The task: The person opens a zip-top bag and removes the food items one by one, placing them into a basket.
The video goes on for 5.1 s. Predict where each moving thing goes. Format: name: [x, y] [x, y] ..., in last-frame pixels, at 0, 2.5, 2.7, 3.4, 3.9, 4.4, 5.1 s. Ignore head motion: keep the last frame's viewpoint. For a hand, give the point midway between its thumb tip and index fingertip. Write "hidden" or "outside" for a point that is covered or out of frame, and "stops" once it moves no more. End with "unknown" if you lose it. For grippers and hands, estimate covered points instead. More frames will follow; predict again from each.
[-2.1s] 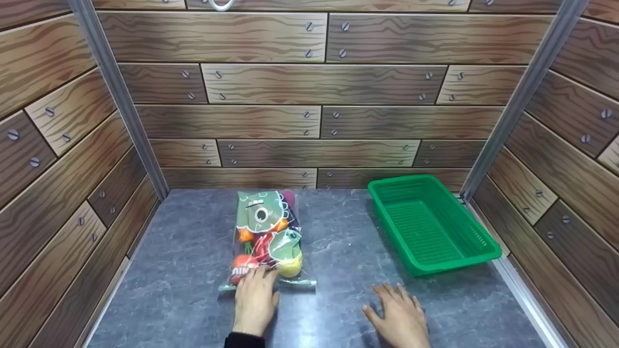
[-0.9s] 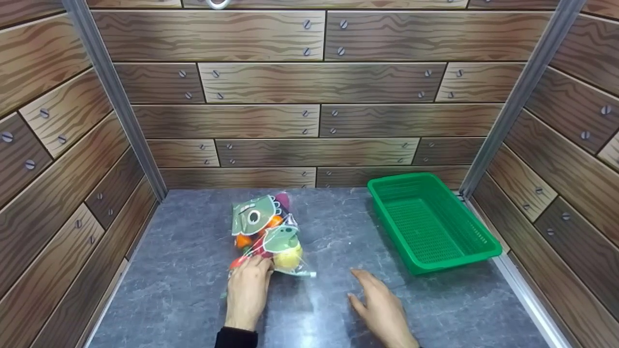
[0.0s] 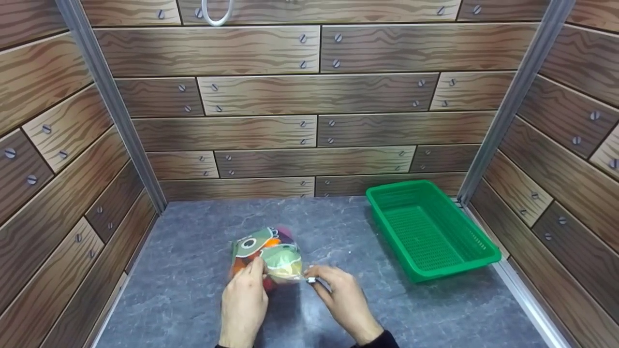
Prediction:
clear zip-top bag with green cartoon print: [267, 257] [310, 268] [310, 267] [312, 265] [317, 263] [318, 266] [324, 275]
red apple: hidden [297, 307] [295, 302] [289, 280] [295, 269] [302, 283] [322, 295]
yellow peach: [283, 266] [322, 274] [324, 273] [327, 268] [340, 266] [343, 273] [350, 300]
red bell pepper: hidden hidden [308, 288] [302, 271] [317, 268] [321, 274] hidden
left hand: [275, 275] [315, 277] [311, 277] [298, 273] [281, 270] [293, 282] [309, 283]
right hand: [316, 281] [355, 267] [358, 265] [366, 264] [382, 259] stops

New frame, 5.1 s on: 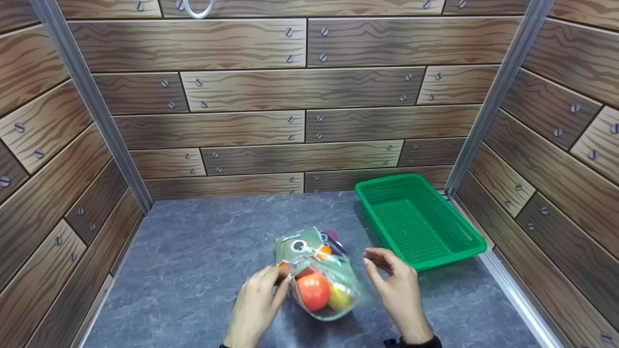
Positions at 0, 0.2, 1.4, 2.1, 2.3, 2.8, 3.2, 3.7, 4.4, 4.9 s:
red apple: [312, 291] [316, 301] [308, 328] [318, 309] [323, 302] [342, 269] [359, 249] [383, 232] [409, 237] [410, 243]
yellow peach: [339, 295] [333, 318] [340, 296] stops
right hand: [371, 258] [360, 268] [317, 325] [326, 309] [331, 301] [348, 271] [364, 251] [387, 235] [414, 237] [414, 240]

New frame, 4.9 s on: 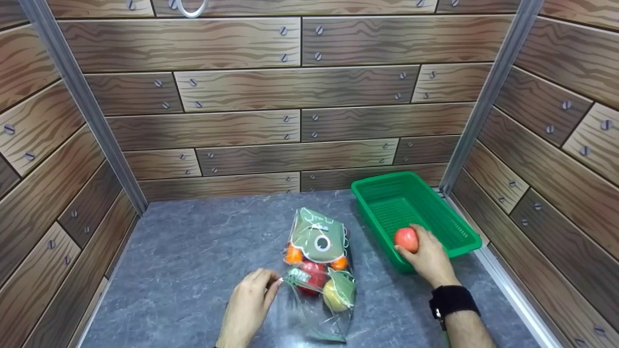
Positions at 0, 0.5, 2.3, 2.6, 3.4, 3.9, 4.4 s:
clear zip-top bag with green cartoon print: [319, 269] [319, 269] [311, 269] [291, 271] [266, 275] [267, 282] [265, 281]
red apple: [406, 241] [399, 204] stops
yellow peach: [338, 296] [338, 296] [336, 291] [323, 285] [308, 289] [308, 283] [306, 281]
red bell pepper: [310, 277] [310, 277] [311, 279] [295, 277] hidden hidden hidden
left hand: [292, 284] [294, 284] [320, 289] [314, 298] [305, 281] [300, 265] [296, 263]
right hand: [410, 238] [404, 238] [345, 287] [334, 281] [327, 277] [325, 283] [316, 278]

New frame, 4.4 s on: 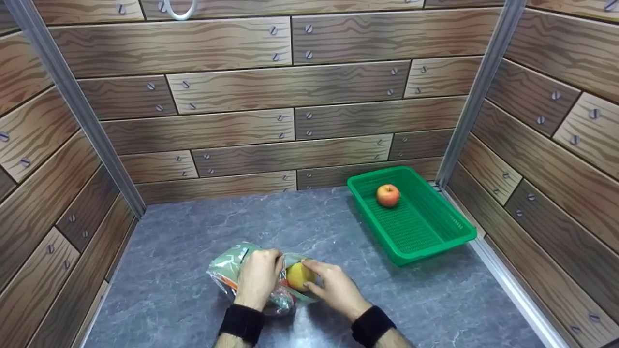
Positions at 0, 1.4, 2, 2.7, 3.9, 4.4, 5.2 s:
clear zip-top bag with green cartoon print: [263, 278] [264, 278] [270, 273] [271, 268] [272, 270] stops
yellow peach: [300, 276] [301, 270] [325, 248] [360, 224] [405, 230] [400, 236] [389, 260]
green plastic basket: [410, 215] [410, 215] [410, 215] [410, 215] [410, 215] [410, 216] [404, 232]
left hand: [293, 260] [292, 259] [289, 248] [283, 239] [285, 240] stops
right hand: [313, 274] [313, 272] [334, 253] [369, 229] [412, 232] [408, 239] [394, 266]

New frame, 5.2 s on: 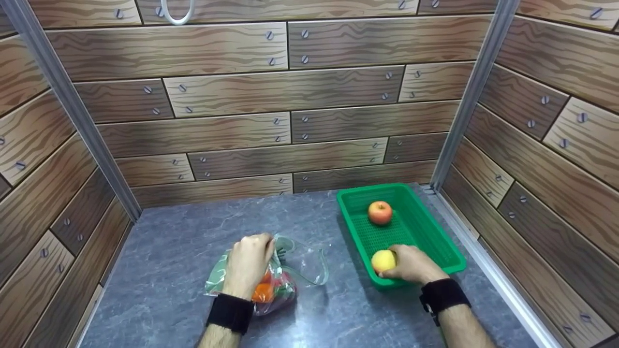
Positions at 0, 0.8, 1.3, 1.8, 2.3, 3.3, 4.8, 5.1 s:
left hand: [284, 245] [284, 246] [283, 247] [282, 247] [282, 248] [275, 261] [274, 274] [274, 274]
right hand: [390, 268] [384, 266] [362, 252] [338, 258] [322, 265] [305, 277] [293, 290] [296, 290]

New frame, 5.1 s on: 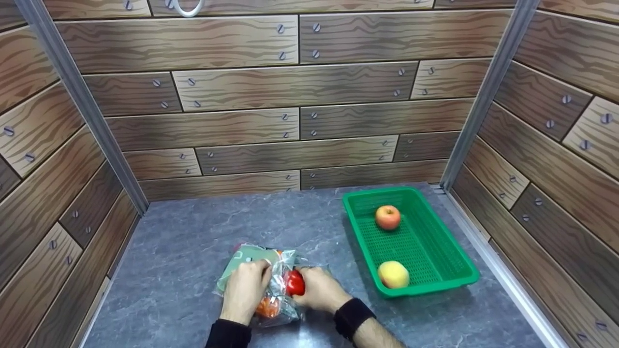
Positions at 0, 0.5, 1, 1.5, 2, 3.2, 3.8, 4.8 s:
red bell pepper: [294, 282] [298, 281] [302, 274] [310, 261] [324, 249] [367, 234] [393, 236] [412, 254]
left hand: [281, 271] [281, 271] [281, 267] [282, 262] [285, 258] stops
right hand: [302, 289] [309, 288] [313, 278] [322, 265] [336, 254] [377, 239] [403, 240] [421, 257]

